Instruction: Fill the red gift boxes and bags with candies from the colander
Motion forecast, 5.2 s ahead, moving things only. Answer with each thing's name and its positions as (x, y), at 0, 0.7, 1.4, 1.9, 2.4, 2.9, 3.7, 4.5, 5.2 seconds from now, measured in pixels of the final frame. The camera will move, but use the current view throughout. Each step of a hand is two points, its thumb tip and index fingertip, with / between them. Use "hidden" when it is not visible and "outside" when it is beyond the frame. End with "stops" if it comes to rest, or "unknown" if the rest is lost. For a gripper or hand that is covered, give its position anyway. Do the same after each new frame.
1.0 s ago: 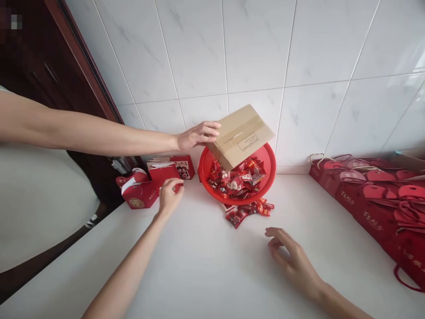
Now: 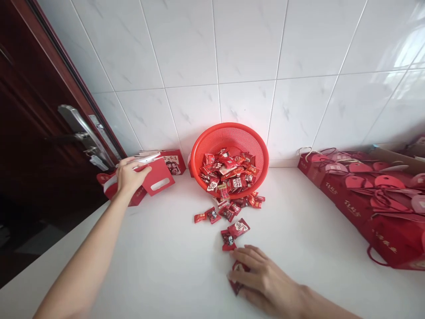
red gift bag with window: (156, 175) (242, 252) (241, 249) (238, 257) stops
small orange-red candy: (200, 217) (200, 217) (200, 217) (200, 217) (200, 217) (200, 217) (200, 217) (219, 206) (233, 222)
handful of red wrapped candies: hidden hidden hidden hidden hidden hidden hidden (245, 218) (248, 207)
left hand: (148, 166)/(145, 167) (238, 222)/(241, 223) (225, 202)/(233, 195) (219, 207)/(219, 206) (234, 228)/(234, 204) (235, 224)/(240, 207) (208, 176)/(206, 173) (224, 218)/(223, 217) (236, 235)/(237, 236)
right hand: (240, 290)/(229, 282) (257, 207)/(252, 210) (250, 257)/(246, 234) (260, 206)/(259, 199) (239, 226)/(239, 194) (238, 223)/(234, 209) (247, 165)/(246, 160) (249, 228)/(235, 217) (247, 201)/(245, 200)

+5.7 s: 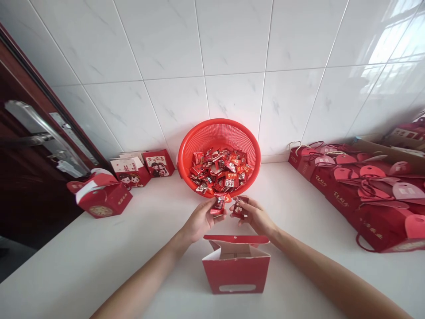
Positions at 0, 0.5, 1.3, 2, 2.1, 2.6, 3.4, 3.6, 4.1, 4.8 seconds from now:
small orange-red candy: (218, 206) (222, 201) (210, 181) (230, 179) (230, 180) (229, 181) (226, 181) (228, 182) (229, 187) (231, 183)
handful of red wrapped candies: (240, 208) (240, 209) (238, 212) (249, 189) (250, 189) (250, 183) (247, 183) (248, 184) (252, 186) (250, 187)
left hand: (219, 197)/(224, 203) (223, 195)/(226, 196) (220, 186)/(213, 174) (239, 184)/(230, 174) (240, 186)/(232, 175) (240, 188)/(230, 177) (237, 186)/(225, 178) (239, 188)/(227, 181) (239, 190)/(235, 184) (238, 188)/(234, 176)
right hand: (238, 200)/(235, 199) (236, 207)/(234, 201) (233, 215)/(232, 207) (243, 185)/(242, 184) (245, 184)/(245, 184) (246, 183)/(247, 183) (243, 192)/(244, 181) (242, 191)/(243, 182) (242, 189)/(243, 186) (245, 191)/(242, 182)

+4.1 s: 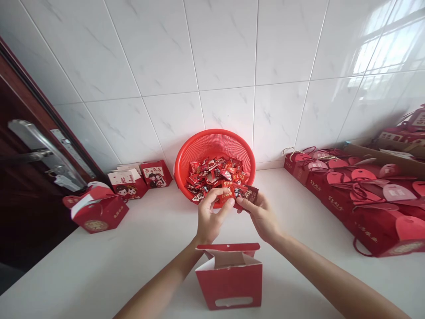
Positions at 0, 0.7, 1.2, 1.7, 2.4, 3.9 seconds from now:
small orange-red candy: (224, 196) (225, 191) (229, 191) (222, 191) (213, 192) hidden
handful of red wrapped candies: (246, 194) (245, 195) (243, 197) (238, 196) (229, 188) (232, 186)
left hand: (234, 199)/(230, 193) (232, 196)/(229, 185) (233, 195)/(229, 190) (226, 190)/(223, 181) (223, 188)/(220, 186) (197, 201)/(200, 194)
right hand: (236, 197)/(238, 195) (239, 200)/(237, 191) (237, 202)/(234, 191) (231, 199)/(228, 182) (223, 185)/(223, 180) (222, 190)/(225, 181)

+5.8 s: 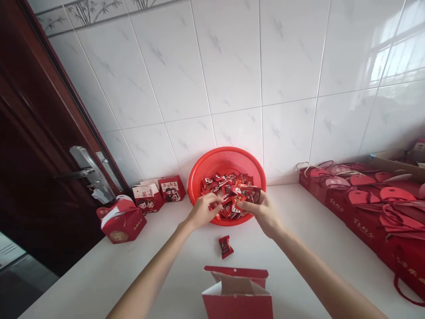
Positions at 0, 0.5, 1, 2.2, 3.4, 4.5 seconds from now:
red gift bag with window: (237, 297) (237, 297) (237, 297) (237, 297) (237, 297) (239, 306)
handful of red wrapped candies: (248, 197) (248, 197) (251, 192) (252, 195) (250, 195) (267, 186)
small dark red candy: (226, 246) (226, 213) (226, 185) hidden hidden hidden
right hand: (236, 203)/(240, 195) (237, 204)/(240, 196) (240, 200)/(243, 189) (239, 201)/(244, 187) (239, 199)/(239, 193) (254, 192)/(259, 186)

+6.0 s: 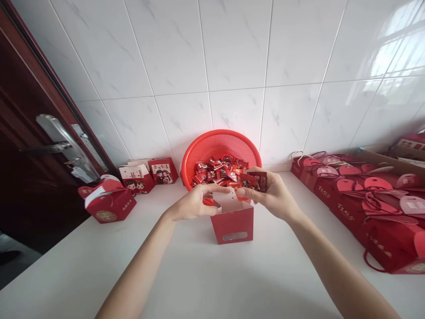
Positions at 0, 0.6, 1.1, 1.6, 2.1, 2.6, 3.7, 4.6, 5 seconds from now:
handful of red wrapped candies: (252, 183) (257, 181) (255, 189) (245, 195) (253, 183) (252, 184) (242, 184) (235, 189) (236, 184)
left hand: (222, 211)/(234, 192) (223, 205)/(232, 190) (224, 202)/(234, 189) (235, 199)/(242, 193) (231, 187)/(232, 185) (238, 205)/(235, 186) (237, 208)/(238, 190) (239, 208)/(240, 193) (236, 199)/(241, 191)
right hand: (237, 192)/(240, 185) (244, 176)/(247, 174) (245, 170)/(249, 181) (231, 186)/(239, 188) (241, 187)/(244, 182) (244, 188)/(243, 184) (243, 186)/(238, 177) (244, 193)/(236, 192) (242, 187)/(236, 191)

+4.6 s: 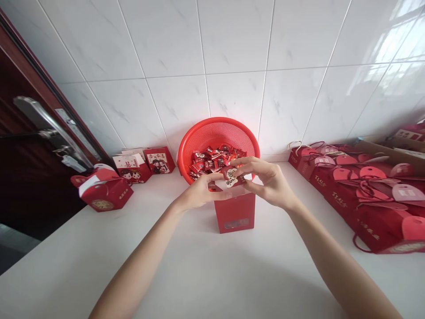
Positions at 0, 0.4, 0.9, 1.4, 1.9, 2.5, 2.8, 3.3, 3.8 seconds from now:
red gift bag with window: (235, 208) (236, 208) (237, 208) (235, 209) (235, 208) (235, 206) (231, 195) (237, 197) (240, 203)
handful of red wrapped candies: (233, 176) (234, 172) (236, 169) (234, 189) hidden hidden hidden hidden hidden
left hand: (236, 195)/(238, 181) (234, 186)/(238, 179) (233, 186)/(235, 183) (230, 196)/(237, 179) (230, 195)/(234, 182) (223, 173)/(225, 169) (215, 170)/(218, 167) (219, 171)/(215, 152) (222, 175)/(221, 171)
right hand: (241, 180)/(234, 180) (240, 174)/(233, 178) (241, 169)/(244, 163) (243, 188)/(234, 190) (243, 190)/(230, 200) (244, 177)/(241, 164) (236, 189)/(230, 177) (240, 185)/(234, 178) (247, 175)/(236, 175)

